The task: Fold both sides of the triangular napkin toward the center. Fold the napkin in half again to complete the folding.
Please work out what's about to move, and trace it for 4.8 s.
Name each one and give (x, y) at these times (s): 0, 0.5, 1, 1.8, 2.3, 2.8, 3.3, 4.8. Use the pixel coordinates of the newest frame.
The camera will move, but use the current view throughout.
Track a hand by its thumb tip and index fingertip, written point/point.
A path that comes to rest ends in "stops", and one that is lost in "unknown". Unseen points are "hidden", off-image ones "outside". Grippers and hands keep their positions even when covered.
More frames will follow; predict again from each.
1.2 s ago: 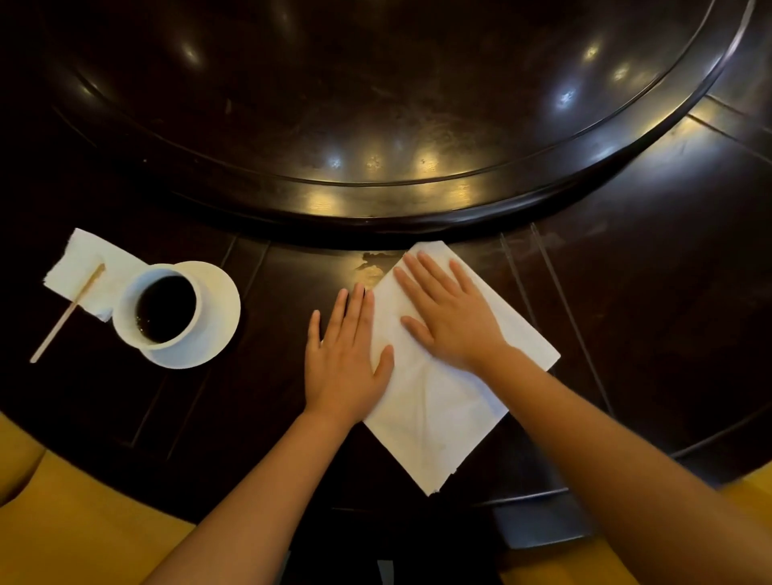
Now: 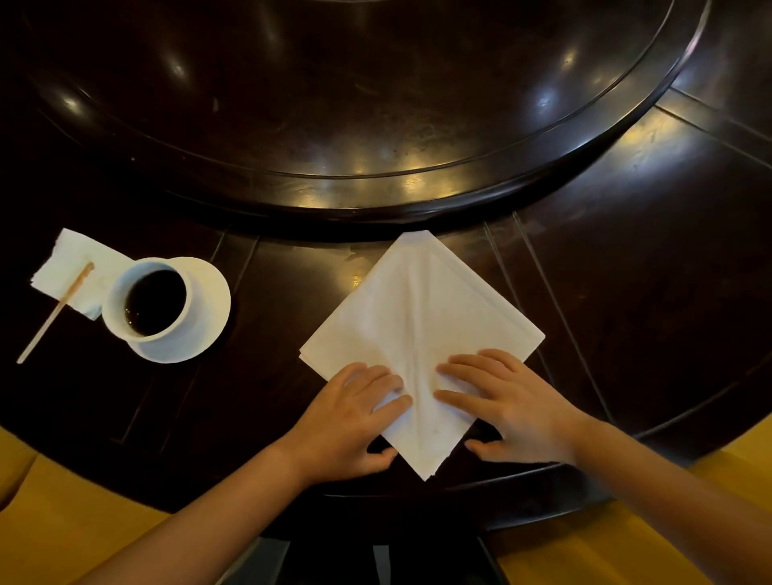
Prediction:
white cloth napkin: (421, 346) (421, 346) (422, 347) (423, 332) (424, 333) (430, 333) (437, 336) (424, 329)
left hand: (395, 444)/(406, 398) (380, 402)/(398, 388) (370, 402)/(370, 395) (362, 328)/(361, 317) (362, 329)/(360, 311) (438, 320)/(439, 278) (440, 319)/(439, 277) (418, 353)/(435, 304)
right hand: (464, 439)/(441, 392) (470, 394)/(460, 382) (488, 383)/(485, 378) (492, 339)/(493, 337) (483, 320)/(490, 327) (467, 330)/(472, 293) (514, 356)/(543, 324) (489, 319)/(503, 283)

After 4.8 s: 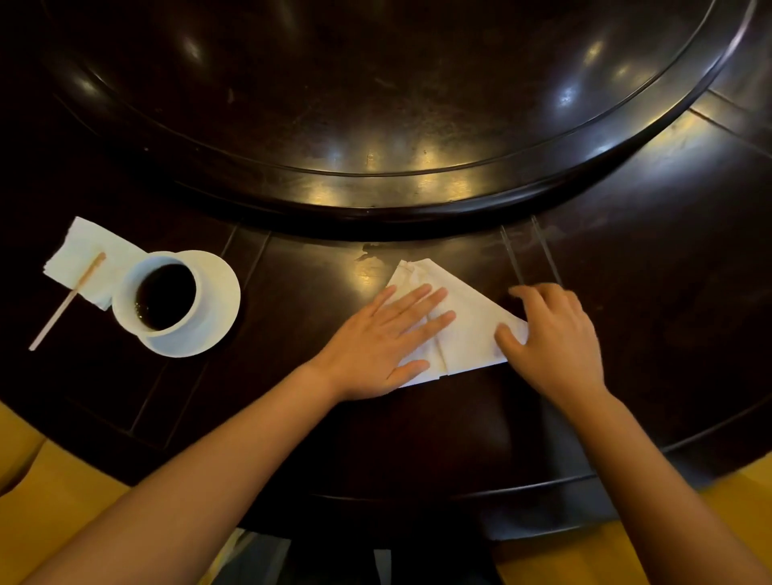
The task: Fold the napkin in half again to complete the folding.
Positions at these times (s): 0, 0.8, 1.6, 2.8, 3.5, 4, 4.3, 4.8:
white cloth napkin: (434, 333) (443, 331) (416, 351) (418, 353) (407, 353) (404, 350) (361, 340) (295, 321)
left hand: (428, 358)/(446, 309) (393, 256)/(415, 294) (398, 283)/(401, 284) (421, 356)/(410, 305) (427, 462)/(408, 396) (426, 457)/(414, 391) (382, 443)/(372, 381) (309, 414)/(304, 358)
right hand: (501, 327)/(517, 290) (511, 296)/(515, 289) (390, 427)/(392, 414) (435, 369)/(436, 325) (432, 372)/(433, 324) (422, 375)/(406, 330) (379, 368)/(363, 324) (307, 347)/(304, 302)

